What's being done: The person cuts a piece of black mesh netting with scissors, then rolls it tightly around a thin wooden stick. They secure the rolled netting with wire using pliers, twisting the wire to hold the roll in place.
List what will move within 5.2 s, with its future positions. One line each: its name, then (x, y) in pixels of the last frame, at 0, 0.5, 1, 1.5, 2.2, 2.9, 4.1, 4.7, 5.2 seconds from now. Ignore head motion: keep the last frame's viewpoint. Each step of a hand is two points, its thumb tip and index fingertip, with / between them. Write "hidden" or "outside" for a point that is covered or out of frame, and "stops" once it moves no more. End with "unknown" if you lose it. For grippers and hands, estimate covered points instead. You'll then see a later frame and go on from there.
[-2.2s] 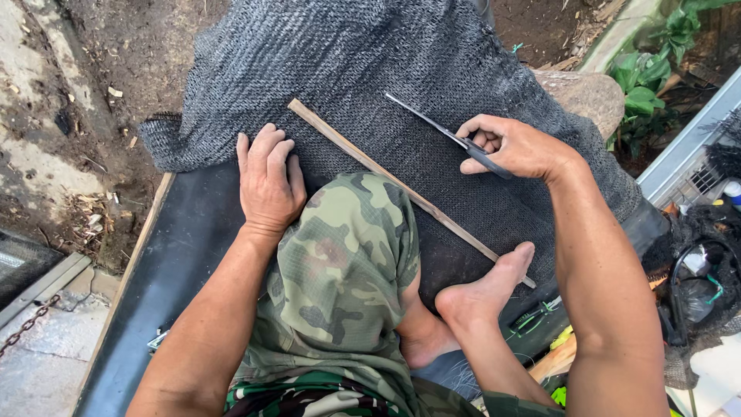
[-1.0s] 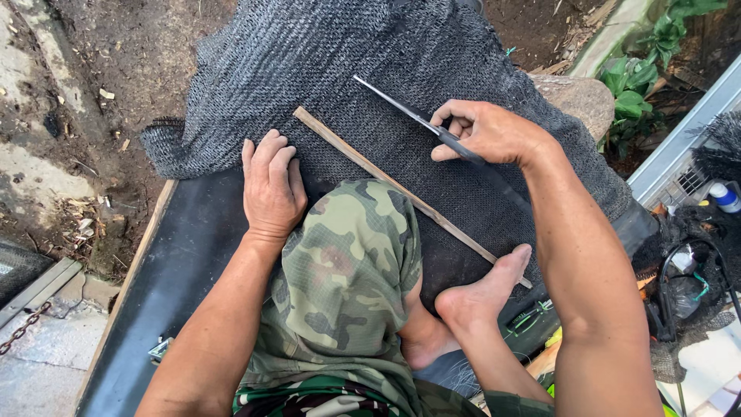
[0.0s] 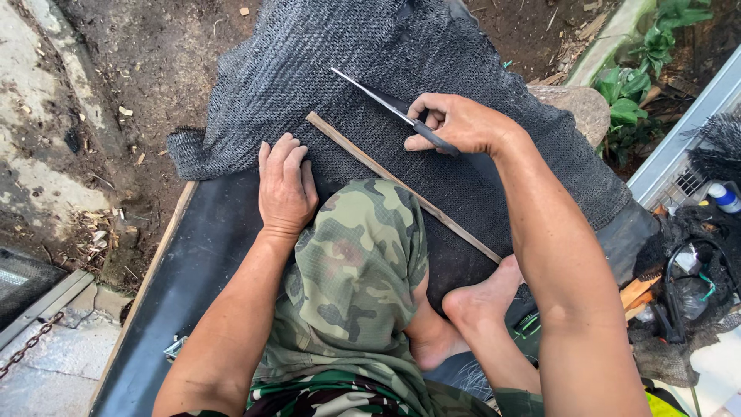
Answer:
black-handled scissors: (408, 119) (398, 115) (405, 126) (260, 265) (255, 199) (272, 181) (301, 172) (434, 254) (436, 184)
narrow black mesh strip: (440, 188) (441, 189) (436, 182) (441, 171) (444, 182) (443, 184) (438, 176) (464, 208) (469, 209)
large black mesh sheet: (388, 75) (384, 72) (380, 70) (450, 94) (471, 113) (478, 111) (488, 111) outside outside
left hand: (305, 163)/(303, 148) (307, 165)/(305, 148) (303, 162)/(299, 145) (263, 142)/(258, 115) (252, 145)/(246, 138) (250, 145)/(244, 142) (221, 114)/(215, 97) outside outside
right hand: (406, 150)/(411, 124) (397, 144)/(404, 116) (401, 150)/(411, 131) (238, 264)/(237, 269) (224, 195)/(227, 199) (237, 168)/(242, 175) (254, 158)/(264, 162) (399, 221)/(353, 204) (413, 151)/(346, 141)

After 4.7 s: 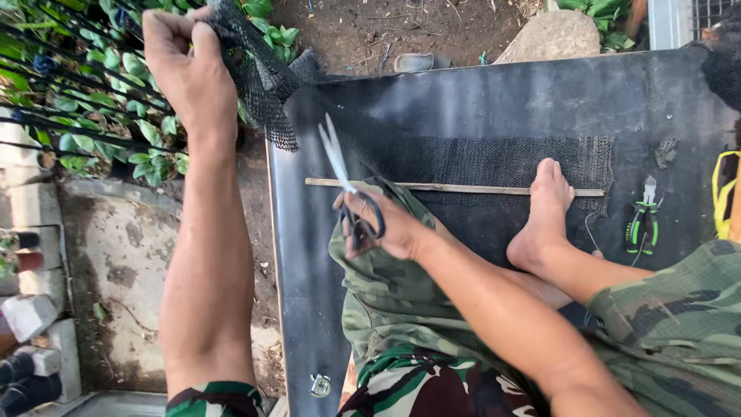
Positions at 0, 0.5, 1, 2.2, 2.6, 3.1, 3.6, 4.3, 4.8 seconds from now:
black-handled scissors: (347, 188) (326, 155) (322, 159) hidden hidden hidden (684, 186) (697, 195) (697, 195)
thin wooden stick: (455, 188) (455, 188) (455, 188) (455, 188) (455, 188) (455, 188) (436, 173) (446, 177) (440, 168)
narrow black mesh strip: (463, 164) (472, 162) (474, 161) (424, 156) (424, 156) (424, 156) (445, 145) (452, 148) (452, 150)
large black mesh sheet: (264, 81) (265, 94) (266, 91) (616, 17) outside outside outside stops
left hand: (200, 27)/(193, 40) (214, 50)/(210, 60) (212, 51)/(206, 59) (734, 155)/(732, 125) (394, 149)/(389, 139) (285, 173)/(260, 155) (299, 147)/(284, 150) (305, 147)/(300, 142) (292, 143)/(296, 154)
right hand: (348, 192)/(336, 207) (328, 153)/(311, 179) (319, 159)/(310, 181) (530, 1)/outside (619, 92)/(612, 74) outside (654, 215)/(685, 201) (588, 190)/(580, 177) (593, 190)/(589, 179)

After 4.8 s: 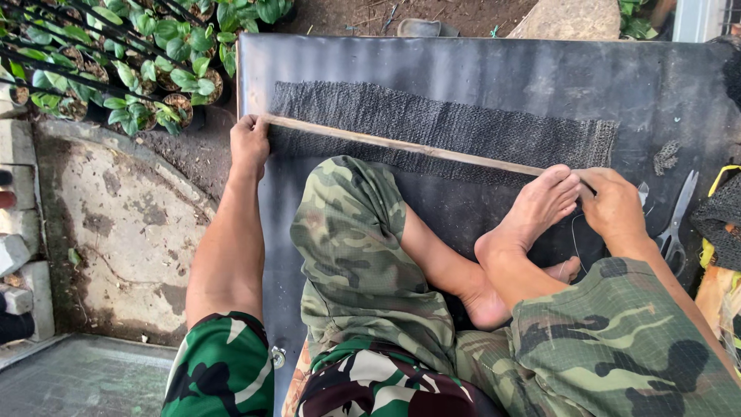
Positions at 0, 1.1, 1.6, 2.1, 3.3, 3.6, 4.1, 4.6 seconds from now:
thin wooden stick: (423, 149) (401, 152) (408, 154) (403, 152) (425, 155) (424, 159) (424, 159) (416, 160)
narrow black mesh strip: (434, 132) (405, 126) (402, 125) (401, 124) (419, 128) stops
left hand: (266, 111)/(271, 123) (291, 173)/(280, 162) (275, 176)/(274, 170) (274, 177)/(275, 168) (296, 169)/(292, 158) (304, 155)/(292, 136) (304, 149)/(283, 120) (294, 173)/(290, 165)
right hand: (579, 187)/(577, 174) (578, 170)/(583, 153) (584, 180)/(603, 165) (582, 170)/(587, 148) (597, 159)/(599, 150) (595, 151)/(600, 141) (573, 145)/(583, 124) (587, 165)/(587, 155)

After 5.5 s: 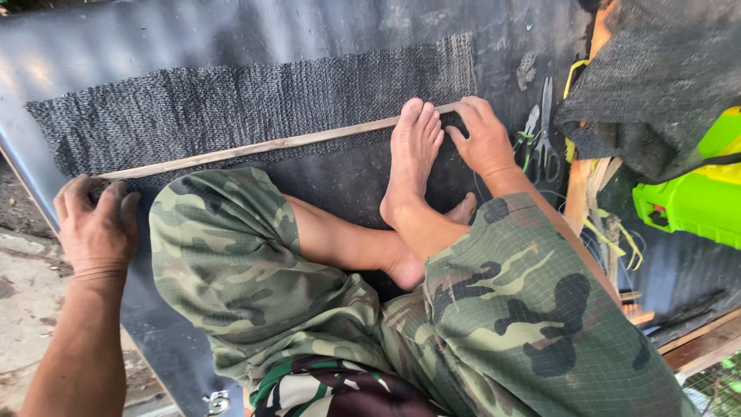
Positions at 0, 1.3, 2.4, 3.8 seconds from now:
thin wooden stick: (281, 144) (280, 126) (278, 128) (271, 133)
left hand: (130, 205)/(121, 199) (90, 158)/(88, 168) (85, 151)/(84, 154) (73, 147)/(72, 146)
right hand: (451, 131)/(455, 105) (451, 86)/(452, 82) (451, 85)/(451, 89) (319, 124)/(328, 119)

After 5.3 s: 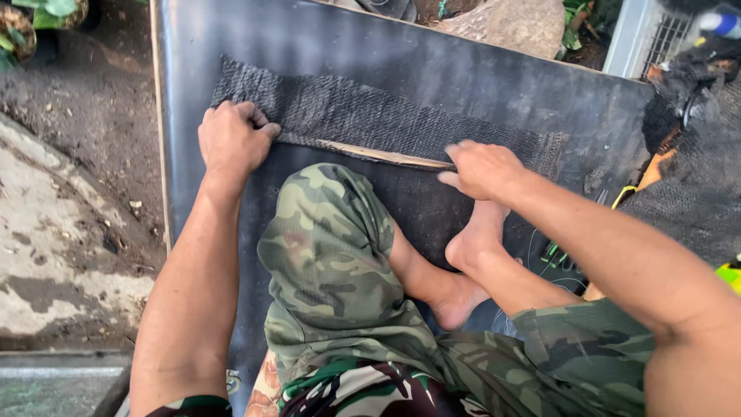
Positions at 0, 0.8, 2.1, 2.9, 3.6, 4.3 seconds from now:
thin wooden stick: (394, 158) (379, 150) (393, 145) (396, 141) (398, 143) (390, 143)
left hand: (277, 128)/(261, 126) (272, 127)/(260, 127) (329, 142)/(287, 130) (305, 137)/(290, 129) (306, 129)/(295, 127) (299, 141)/(293, 126)
right hand: (444, 178)/(446, 155) (381, 147)/(392, 147) (381, 145)/(393, 141) (422, 156)/(426, 145) stops

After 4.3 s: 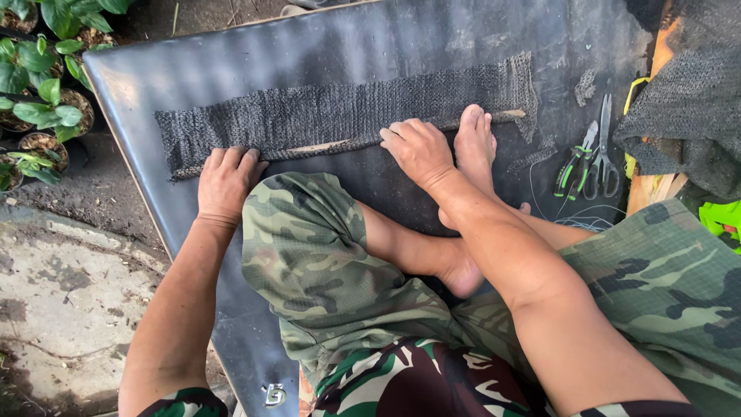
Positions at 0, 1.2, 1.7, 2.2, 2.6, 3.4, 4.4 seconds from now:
narrow black mesh strip: (345, 117) (338, 117) (341, 121) (342, 123) (339, 125) (356, 122) (363, 123)
left hand: (265, 164)/(256, 152) (266, 165)/(254, 164) (268, 163)/(257, 159) (265, 167)/(254, 164) (268, 166)/(258, 162) (271, 163)/(254, 163) (248, 170)/(234, 159)
right hand: (385, 146)/(383, 131) (467, 106)/(458, 89) (499, 103)/(499, 100) (505, 107)/(504, 102) (488, 98)/(488, 94) (448, 141)/(456, 127) (325, 159)/(325, 152)

